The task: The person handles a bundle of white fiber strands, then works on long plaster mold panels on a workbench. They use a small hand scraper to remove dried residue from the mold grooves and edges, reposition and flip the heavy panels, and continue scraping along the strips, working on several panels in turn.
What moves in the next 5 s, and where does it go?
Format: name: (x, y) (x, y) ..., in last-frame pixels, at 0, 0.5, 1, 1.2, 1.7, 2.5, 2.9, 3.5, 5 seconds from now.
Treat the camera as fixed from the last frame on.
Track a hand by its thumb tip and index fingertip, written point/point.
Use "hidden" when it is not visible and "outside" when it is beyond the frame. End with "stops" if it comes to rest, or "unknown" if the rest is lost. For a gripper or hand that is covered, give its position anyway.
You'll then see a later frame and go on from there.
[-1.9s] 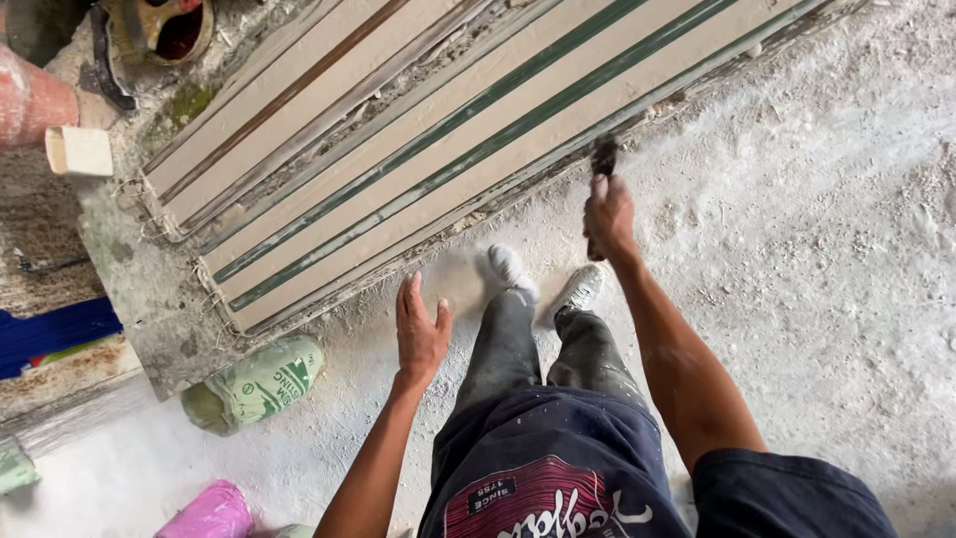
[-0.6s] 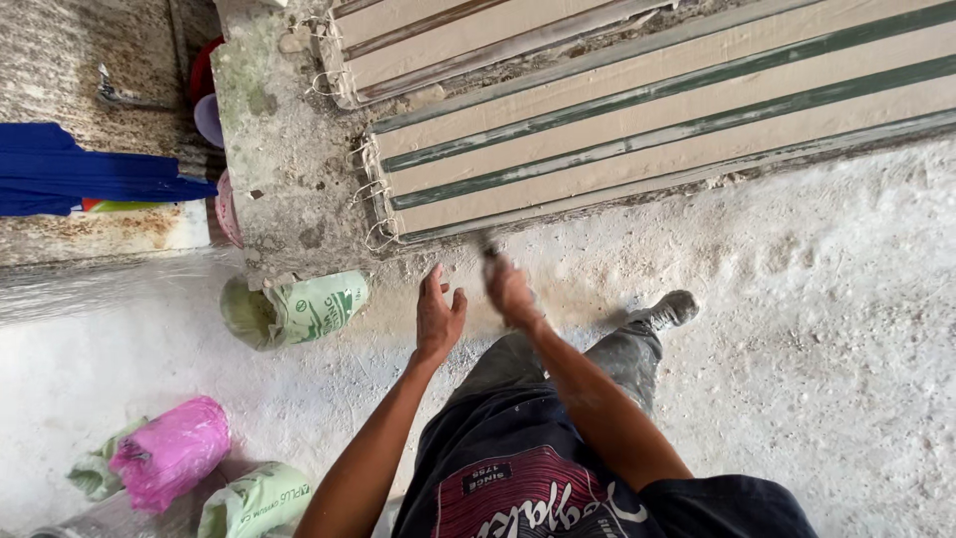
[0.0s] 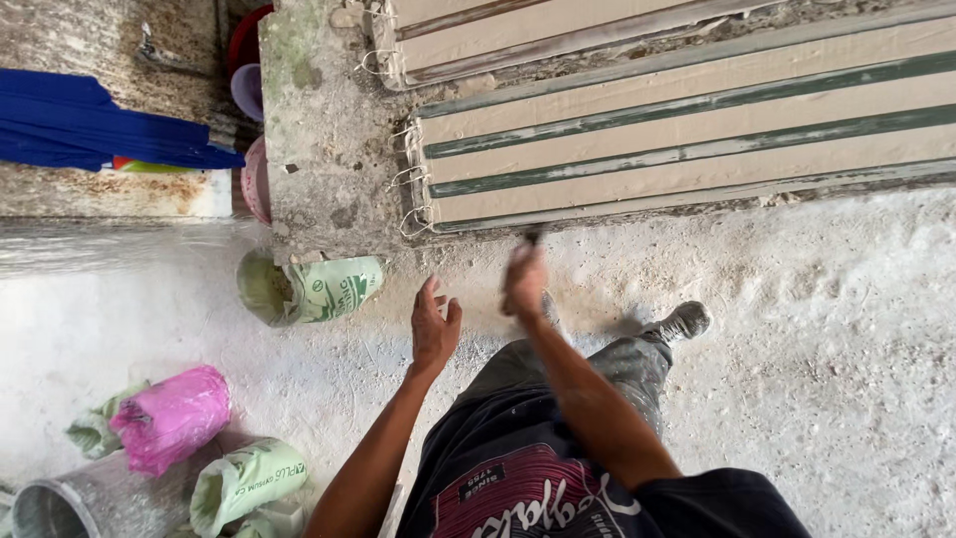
small hand scraper with red handle: (527, 259) (538, 259) (521, 289) (491, 259) (344, 222) (288, 211) (465, 275) (654, 251) outside
left hand: (460, 288)/(434, 256) (430, 301)/(401, 276) (435, 294)/(406, 273) (440, 300)/(410, 283) (417, 332)/(393, 328) (395, 340)/(376, 336) (432, 338)/(415, 328) (534, 247)/(523, 220) outside
right hand: (527, 227)/(513, 250) (518, 249)/(511, 263) (516, 294)/(503, 267) (500, 271)/(486, 250) (349, 226)/(342, 220) (283, 218)/(305, 228) (457, 271)/(469, 267) (689, 226)/(671, 223) outside

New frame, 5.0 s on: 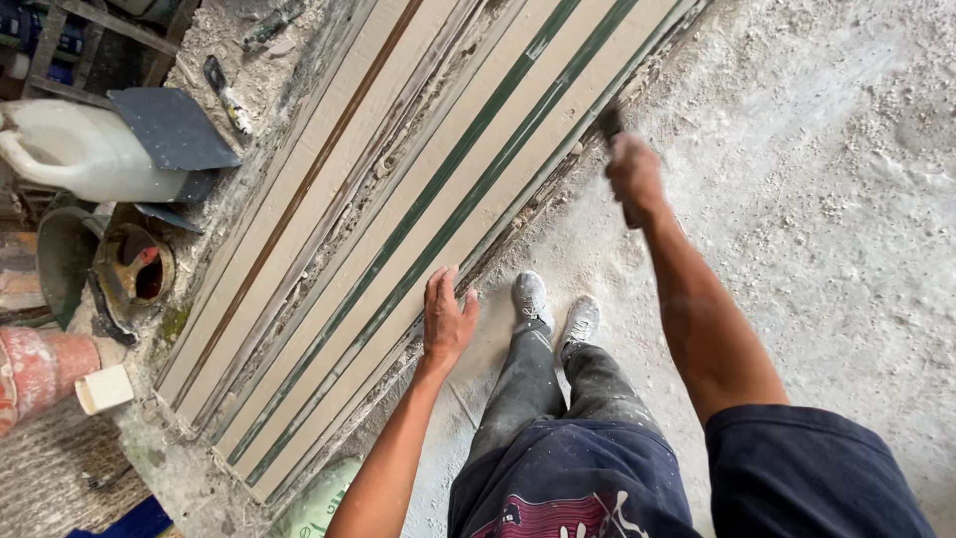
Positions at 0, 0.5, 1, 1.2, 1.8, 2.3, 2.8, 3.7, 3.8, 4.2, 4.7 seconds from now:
small hand scraper with red handle: (618, 154) (576, 231) (602, 149) (707, 50) (641, 157) (675, 61) outside outside outside outside outside
left hand: (484, 272)/(455, 237) (482, 246)/(454, 213) (512, 166)/(484, 132) (536, 121)/(509, 89) (577, 19)/outside outside outside outside outside outside outside
right hand: (607, 138)/(599, 147) (569, 204)/(554, 205) (605, 102)/(619, 75) (708, 1)/(690, 6) (620, 119)/(612, 136) outside outside outside outside outside outside

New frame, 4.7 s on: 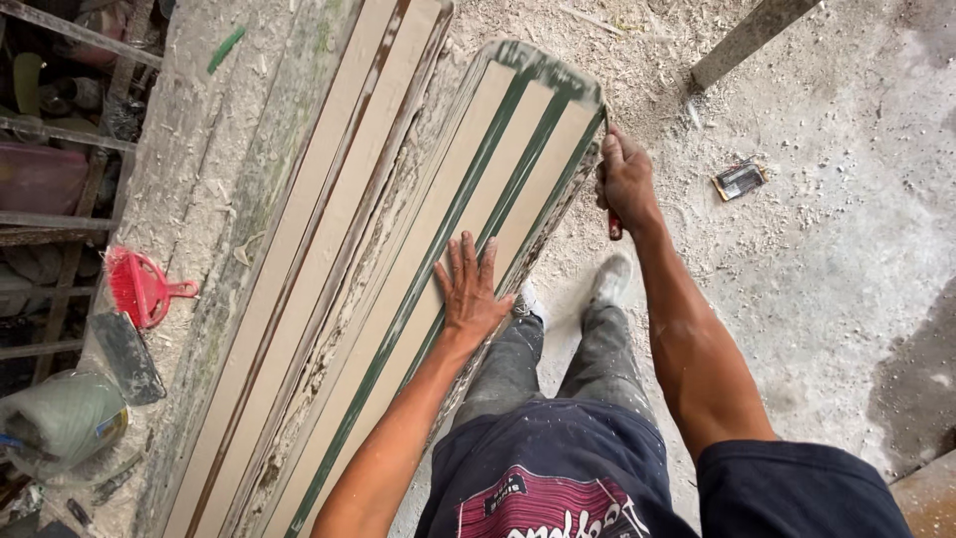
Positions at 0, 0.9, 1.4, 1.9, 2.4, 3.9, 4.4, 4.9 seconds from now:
small hand scraper with red handle: (611, 172) (582, 274) (512, 335) (480, 393) (581, 236) (619, 199) (609, 177) (604, 167)
left hand: (528, 288)/(497, 205) (475, 365)/(423, 307) (456, 394)/(397, 352) (407, 408)/(353, 373) (439, 388)/(388, 356) (512, 250)/(468, 208) (533, 235)/(491, 190) (553, 230)/(511, 179)
right hand: (606, 132)/(585, 131) (581, 263)/(573, 272) (492, 307)/(491, 315) (480, 395)/(460, 386) (578, 248)/(563, 237) (601, 171)/(603, 196) (592, 154)/(587, 178) (585, 140)/(592, 161)

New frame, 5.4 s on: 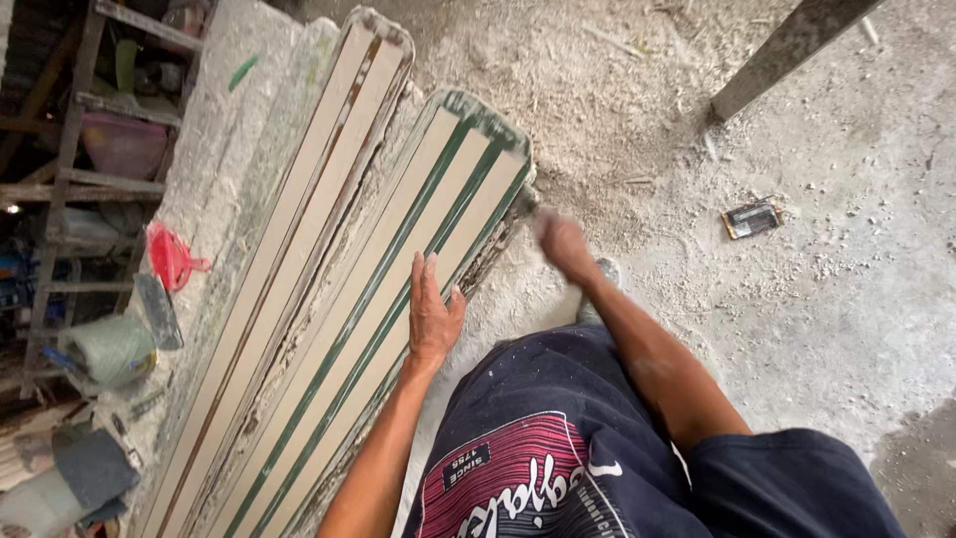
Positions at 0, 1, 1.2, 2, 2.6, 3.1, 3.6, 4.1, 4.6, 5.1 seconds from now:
small hand scraper with red handle: (545, 227) (579, 218) (611, 200) (537, 240) (550, 207) (567, 197) (586, 203) (597, 197) (571, 191) (550, 182)
left hand: (465, 268)/(430, 222) (453, 290)/(419, 250) (453, 288)/(419, 247) (458, 295)/(422, 255) (468, 289)/(431, 245) (465, 283)/(432, 242) (463, 287)/(431, 248) (482, 277)/(450, 232) (497, 273)/(461, 226) (493, 267)/(462, 220)
right hand: (533, 197)/(537, 210) (573, 195)/(578, 222) (590, 200)/(574, 177) (534, 228)/(528, 231) (545, 195)/(542, 192) (564, 182)/(553, 158) (569, 204)/(569, 186) (571, 200)/(562, 189) (561, 195)/(549, 189) (549, 175)/(550, 173)

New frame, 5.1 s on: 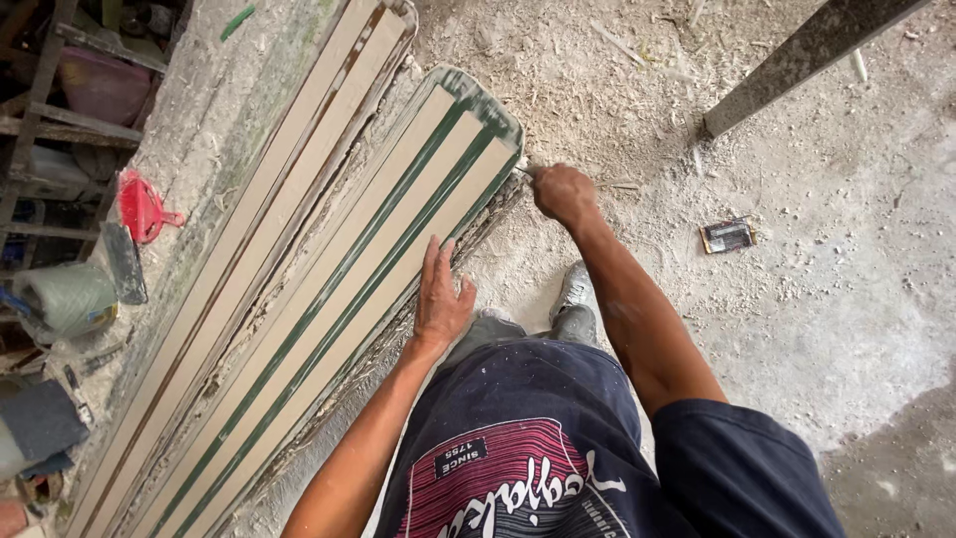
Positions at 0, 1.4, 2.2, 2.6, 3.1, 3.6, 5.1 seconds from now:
small hand scraper with red handle: (541, 178) (565, 227) (540, 192) (543, 166) (540, 151) (512, 105) (488, 78)
left hand: (477, 254)/(451, 205) (402, 273)/(375, 233) (430, 202)/(399, 164) (421, 140)/(378, 128) (423, 142)/(382, 138) (419, 136)/(379, 133) (417, 143)/(378, 141)
right hand: (541, 171)/(541, 168) (536, 211)/(549, 203) (523, 167)/(535, 131) (528, 173)/(526, 144) (522, 153)/(514, 125) (483, 103)/(487, 90) (462, 84)/(472, 86)

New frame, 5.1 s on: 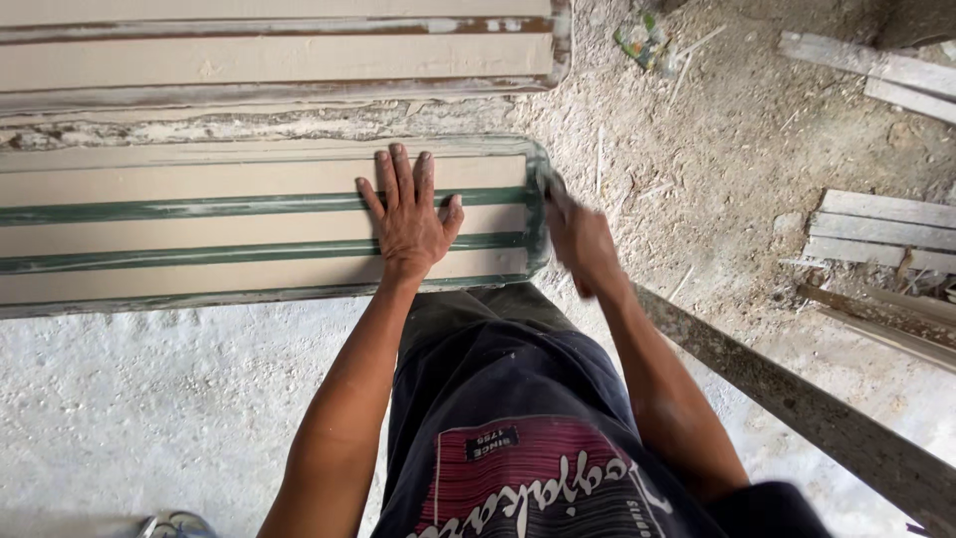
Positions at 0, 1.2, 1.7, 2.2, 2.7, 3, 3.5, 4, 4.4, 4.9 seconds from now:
small hand scraper with red handle: (565, 218) (562, 269) (563, 244) (576, 236) (584, 249) (570, 306) (523, 319) (531, 283) (530, 248) (532, 156)
left hand: (463, 193)/(427, 143) (461, 194)/(426, 146) (481, 174)/(440, 118) (482, 174)/(438, 121) (478, 178)/(434, 128) (483, 185)/(438, 132) (465, 216)/(420, 147) (452, 249)/(410, 171) (453, 248)/(407, 164) (443, 234)/(391, 157)
right hand: (547, 204)/(544, 197) (541, 234)/(541, 224) (544, 223)/(545, 205) (560, 190)/(545, 209) (573, 219)/(563, 231) (558, 270)/(549, 286) (517, 302)/(535, 283) (522, 278)/(529, 262) (520, 234)/(529, 219) (514, 165)/(516, 148)

